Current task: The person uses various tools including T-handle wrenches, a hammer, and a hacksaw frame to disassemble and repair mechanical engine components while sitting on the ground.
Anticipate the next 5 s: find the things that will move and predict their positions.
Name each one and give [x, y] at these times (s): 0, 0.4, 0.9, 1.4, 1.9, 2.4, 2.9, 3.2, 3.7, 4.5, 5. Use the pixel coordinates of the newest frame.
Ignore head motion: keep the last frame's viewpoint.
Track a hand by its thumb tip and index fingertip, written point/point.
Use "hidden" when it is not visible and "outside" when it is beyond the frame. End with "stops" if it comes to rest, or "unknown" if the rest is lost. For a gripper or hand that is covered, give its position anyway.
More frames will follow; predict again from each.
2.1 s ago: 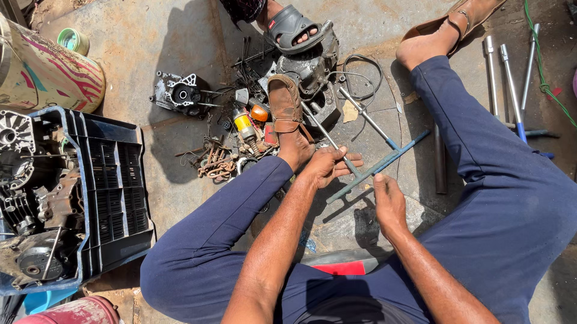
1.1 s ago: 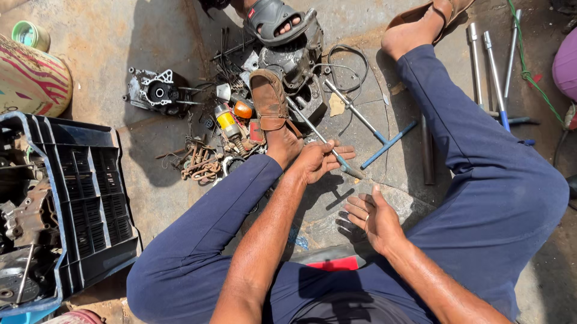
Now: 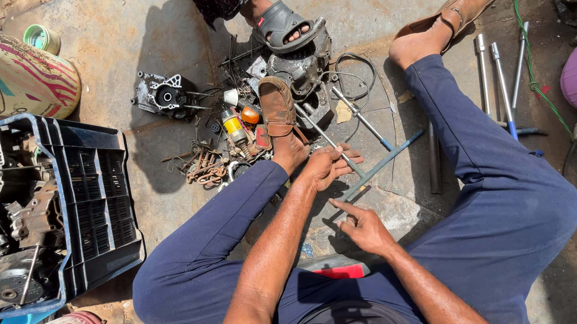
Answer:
T-handle wrench with grey-green handle: [337, 149] [337, 150] [334, 149] [335, 149] [335, 150] [332, 152] [340, 162] [343, 162] [352, 173] [350, 185] [346, 183]
left hand: [338, 147]/[348, 147] [339, 148]/[345, 146] [337, 148]/[346, 148] [338, 149]/[348, 148] [337, 151]/[346, 150] [336, 149]/[345, 150] [347, 166]/[355, 169] [353, 169]/[360, 171] [320, 148]/[332, 147] [305, 126]/[315, 130] [306, 116]/[316, 121]
right hand: [343, 219]/[337, 193] [351, 215]/[342, 196] [364, 203]/[366, 185] [365, 206]/[366, 189] [394, 178]/[394, 169] [437, 207]/[392, 199] [392, 204]/[397, 182] [367, 202]/[376, 191] [383, 216]/[390, 214] [386, 235]/[395, 233] [370, 229]/[368, 212]

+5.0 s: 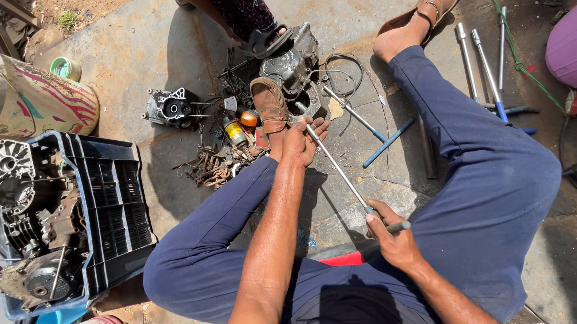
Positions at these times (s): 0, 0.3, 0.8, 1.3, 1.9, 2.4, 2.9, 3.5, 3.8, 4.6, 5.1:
T-handle wrench with grey-green handle: [343, 176] [341, 176] [345, 144] [354, 160] [374, 167] [354, 167] [363, 170] [342, 158] [365, 156] [344, 169] [357, 118]
left hand: [301, 116]/[311, 119] [284, 113]/[293, 116] [203, 78]/[188, 71] [286, 145]/[290, 121] [295, 148]/[304, 140] [280, 150]/[284, 147] [281, 155]/[288, 150] [265, 134]/[258, 118] [258, 142]/[255, 136] [294, 147]/[294, 145] [304, 150]/[303, 151]
right hand: [366, 216]/[365, 201] [370, 219]/[367, 201] [364, 154]/[361, 158] [385, 172]/[379, 174] [414, 169]/[404, 176] [392, 170]/[384, 177] [396, 172]/[386, 179] [383, 174]/[378, 171] [392, 171]/[390, 169] [373, 183]/[370, 175] [381, 131]/[377, 131]

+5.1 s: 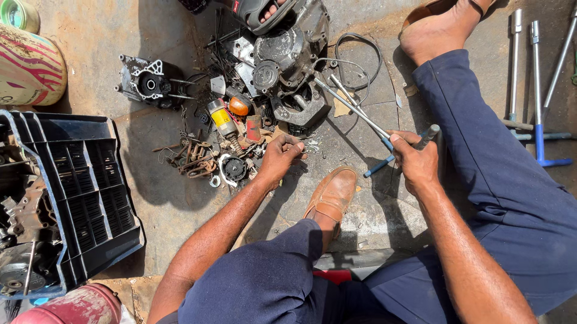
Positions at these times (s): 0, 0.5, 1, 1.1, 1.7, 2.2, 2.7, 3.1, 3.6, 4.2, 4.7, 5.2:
T-handle wrench with grey-green handle: [365, 117] [367, 110] [346, 100] [345, 100] [351, 104] [348, 104] [355, 100] [351, 101] [344, 98] [340, 110] [352, 102] [349, 110]
metal sledge hammer: [442, 157] [442, 157] [442, 157] [442, 157] [442, 157] [442, 157] [442, 157] [442, 157] [442, 157] [440, 122] [455, 148] [426, 192]
grey engine crankcase with round cover: [290, 49] [290, 49] [290, 49] [290, 49] [276, 36] [277, 39] [281, 39] [277, 42] stops
left hand: [301, 146]/[300, 145] [290, 151]/[288, 153] [276, 136]/[269, 131] [265, 115]/[246, 102] [265, 77]/[237, 68] [264, 84]/[238, 69] [266, 85]/[237, 62] [348, 137]/[363, 108] [366, 119]/[370, 116] [360, 139]/[368, 133] [376, 119]/[388, 113] [369, 135]/[373, 126]
right hand: [391, 138]/[387, 134] [396, 128]/[394, 124] [370, 118]/[371, 111] [370, 120]/[370, 113] [371, 122]/[370, 117] [369, 118]/[366, 118] [387, 101]/[388, 106] [381, 110]/[391, 110] [371, 102]/[368, 104] [424, 124]/[451, 112] [447, 142]/[441, 146] [408, 177]/[408, 185]

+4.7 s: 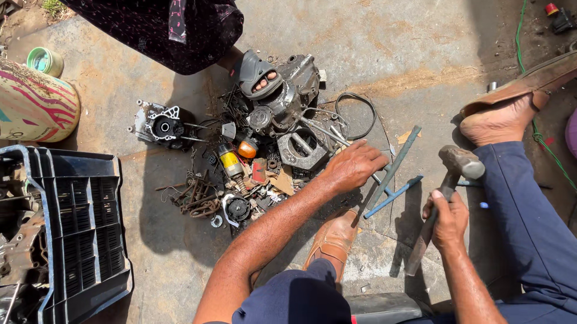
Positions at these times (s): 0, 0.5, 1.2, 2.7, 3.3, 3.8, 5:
T-handle wrench with grey-green handle: [352, 149] [348, 156] [345, 155] [341, 152] [341, 152] [339, 154] [353, 151]
metal sledge hammer: [446, 192] [425, 232] [414, 224] [403, 238] [408, 240] [381, 231] [438, 217]
left hand: [374, 165]/[385, 160] [367, 180]/[370, 172] [364, 173]/[372, 170] [359, 174]/[366, 172] [362, 172]/[366, 171] [359, 175]/[364, 170] [385, 173]/[371, 172]
right hand: [437, 188]/[432, 190] [405, 219]/[406, 227] [399, 212]/[401, 222] [389, 226]/[392, 232] [387, 218]/[393, 226] [365, 219]/[372, 223] [427, 182]/[449, 181]

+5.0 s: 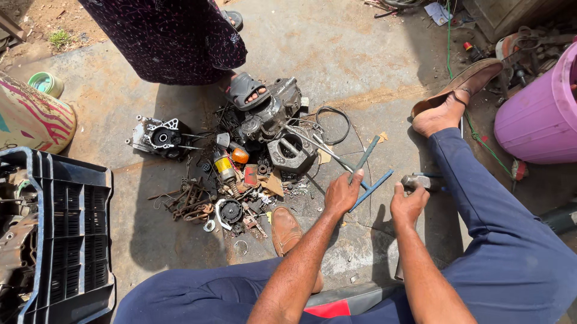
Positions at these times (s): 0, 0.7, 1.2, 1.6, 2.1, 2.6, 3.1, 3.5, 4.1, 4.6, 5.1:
T-handle wrench with grey-green handle: [334, 155] [326, 153] [321, 153] [319, 155] [328, 159] stops
metal sledge hammer: [409, 203] hidden hidden hidden [404, 254] stops
left hand: [362, 171]/[350, 174] [354, 181]/[337, 174] [345, 178]/[333, 177] [346, 185]/[338, 185] [360, 189]/[354, 191] [366, 189]/[358, 191] [370, 189]/[363, 194] [373, 188]/[365, 194] [378, 180]/[362, 187] [380, 179]/[369, 187] [379, 179]/[368, 186]
right hand: [398, 180]/[415, 178] [352, 138]/[352, 122] [347, 139]/[347, 131] [361, 131]/[353, 143] [377, 136]/[369, 151] [380, 136]/[375, 150] [380, 135]/[376, 149] [380, 137]/[377, 150] [384, 123]/[386, 144] [375, 132]/[379, 140] [373, 135]/[376, 142]

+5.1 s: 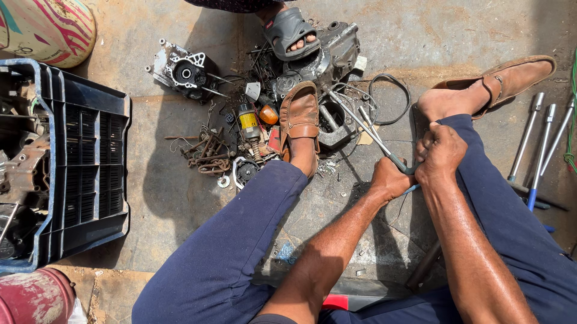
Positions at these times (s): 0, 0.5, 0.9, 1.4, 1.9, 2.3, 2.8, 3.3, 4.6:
T-handle wrench with grey-green handle: [372, 136] [373, 138] [371, 136] [368, 139] [366, 142] [365, 137] [366, 143] [369, 141] [348, 139]
left hand: [422, 177]/[405, 180] [419, 177]/[406, 179] [418, 175]/[403, 180] [412, 179]/[396, 178] [398, 185]/[385, 183] [395, 181]/[382, 181] [402, 186]/[391, 184] [413, 187]/[399, 193] [356, 178]/[345, 168]
right hand: [435, 125]/[435, 136] [434, 125]/[432, 136] [430, 130]/[429, 141] [425, 128]/[425, 139] [431, 123]/[424, 146] [440, 126]/[424, 146] [432, 133]/[427, 158] [437, 142]/[431, 165] [388, 136]/[394, 129]

